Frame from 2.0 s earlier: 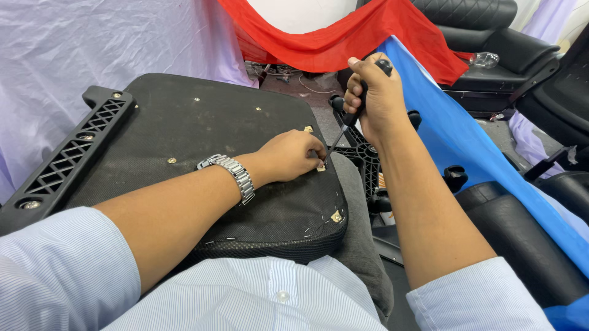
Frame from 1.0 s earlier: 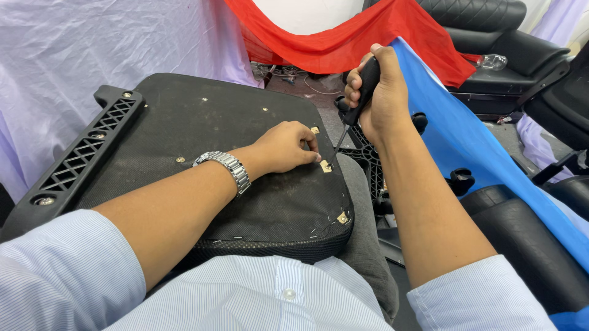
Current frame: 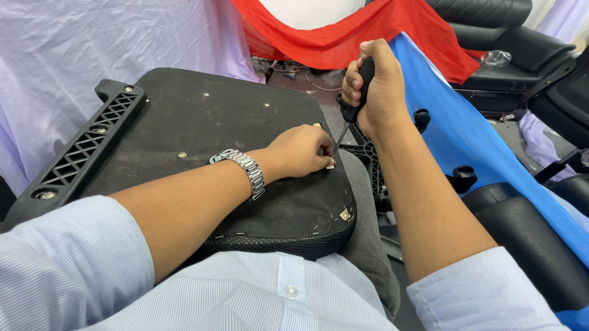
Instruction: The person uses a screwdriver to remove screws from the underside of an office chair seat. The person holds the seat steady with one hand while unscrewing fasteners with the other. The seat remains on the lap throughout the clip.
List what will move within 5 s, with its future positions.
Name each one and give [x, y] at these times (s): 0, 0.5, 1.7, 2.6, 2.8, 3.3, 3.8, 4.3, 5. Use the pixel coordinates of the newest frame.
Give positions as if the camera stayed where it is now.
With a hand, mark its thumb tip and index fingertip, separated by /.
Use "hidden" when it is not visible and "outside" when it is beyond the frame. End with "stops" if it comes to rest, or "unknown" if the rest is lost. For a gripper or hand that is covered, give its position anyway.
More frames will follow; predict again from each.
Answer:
left hand: [331, 165]/[325, 161] [321, 160]/[317, 155] [293, 139]/[297, 142] [297, 143]/[300, 141] [298, 140]/[306, 137] [296, 137]/[305, 136] [296, 137]/[304, 139] [298, 137]/[303, 137] [302, 140]/[305, 138]
right hand: [366, 44]/[367, 62] [370, 39]/[359, 60] [375, 42]/[367, 55] [371, 46]/[366, 52] [373, 42]/[359, 56] [372, 44]/[364, 53] [381, 43]/[362, 55] [379, 44]/[373, 54] [386, 41]/[365, 63]

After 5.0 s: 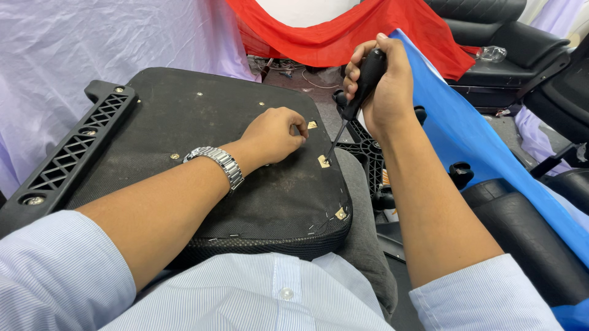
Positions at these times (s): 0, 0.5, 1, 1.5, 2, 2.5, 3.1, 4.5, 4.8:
left hand: [299, 139]/[302, 138] [299, 142]/[301, 140] [299, 139]/[300, 141] [297, 144]/[298, 141] [292, 139]/[299, 138] stops
right hand: [382, 38]/[361, 61] [369, 40]/[361, 59] [388, 39]/[365, 58] [375, 42]/[369, 51] [381, 41]/[361, 59] [380, 43]/[363, 60] [380, 44]/[367, 60] [376, 41]/[353, 63] [364, 42]/[355, 56]

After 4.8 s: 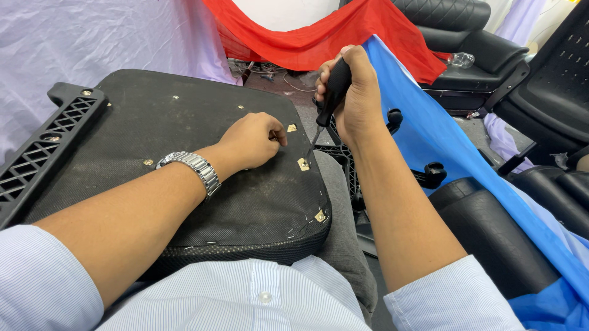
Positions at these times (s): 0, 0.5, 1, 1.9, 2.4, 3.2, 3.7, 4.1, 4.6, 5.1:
black-handled screwdriver: [330, 102] [339, 102] [340, 102] [333, 103] [336, 105] [340, 106] [336, 104] [345, 106] [342, 102] [337, 99]
left hand: [273, 143]/[281, 144] [271, 142]/[280, 146] [271, 143]/[280, 145] [278, 142]/[284, 145] [285, 139]/[285, 151] [301, 163]/[296, 157] [311, 166]/[309, 159] [304, 162]/[308, 160] [298, 154]/[291, 149] [274, 134]/[274, 140]
right hand: [346, 48]/[338, 61] [360, 51]/[346, 66] [367, 53]/[346, 67] [353, 50]/[336, 66] [350, 49]/[347, 65] [350, 46]/[352, 62] [372, 26]/[344, 63] [373, 49]/[355, 73] [364, 49]/[352, 61] [365, 50]/[344, 63]

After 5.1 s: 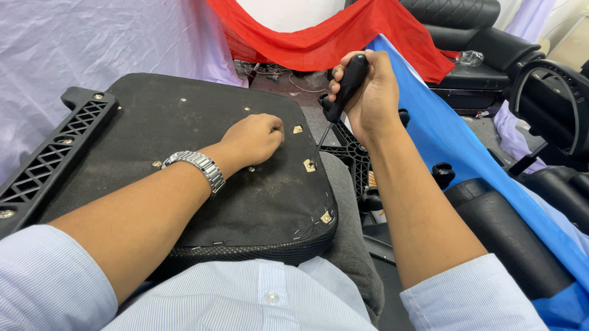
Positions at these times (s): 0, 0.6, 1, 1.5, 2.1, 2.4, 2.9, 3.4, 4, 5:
left hand: [278, 134]/[278, 140] [276, 141]/[277, 143] [273, 141]/[279, 140] [273, 138]/[281, 138] [273, 138]/[280, 138] [276, 138]/[281, 135] [279, 135]/[283, 134] [278, 135]/[283, 133] stops
right hand: [369, 50]/[348, 63] [366, 50]/[353, 61] [367, 52]/[346, 60] [358, 49]/[345, 60] [366, 53]/[349, 62] [369, 54]/[351, 67] [368, 54]/[353, 69] [372, 51]/[351, 62] [355, 43]/[339, 58] [355, 44]/[341, 60]

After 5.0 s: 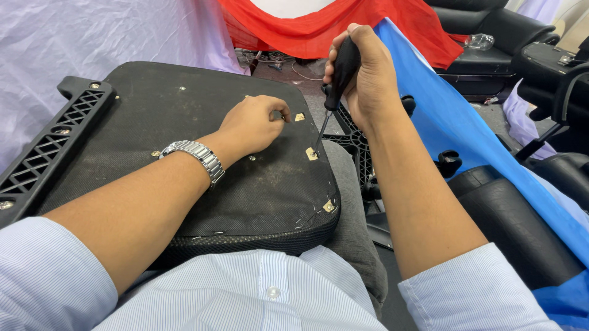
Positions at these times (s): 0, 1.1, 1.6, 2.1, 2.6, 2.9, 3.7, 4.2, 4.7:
black-handled screwdriver: [337, 87] [339, 86] [347, 87] [343, 87] [344, 83] [350, 85] [349, 86] [343, 84] [348, 85]
right hand: [355, 26]/[341, 44] [360, 25]/[345, 41] [369, 25]/[352, 45] [358, 29]/[341, 49] [367, 24]/[348, 39] [365, 21]/[360, 29] [367, 23]/[359, 33] [363, 25]/[348, 39] [367, 20]/[350, 32]

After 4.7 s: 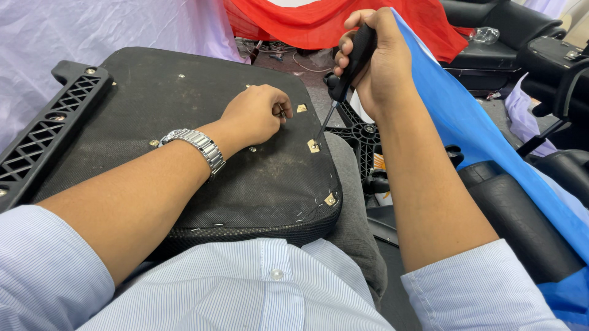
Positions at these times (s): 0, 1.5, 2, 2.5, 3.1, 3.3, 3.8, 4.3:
right hand: [369, 10]/[350, 22] [368, 12]/[360, 20] [383, 5]/[347, 23] [372, 8]/[349, 26] [369, 9]/[352, 23] [373, 11]/[346, 23] [366, 11]/[349, 24] [373, 13]/[366, 29]

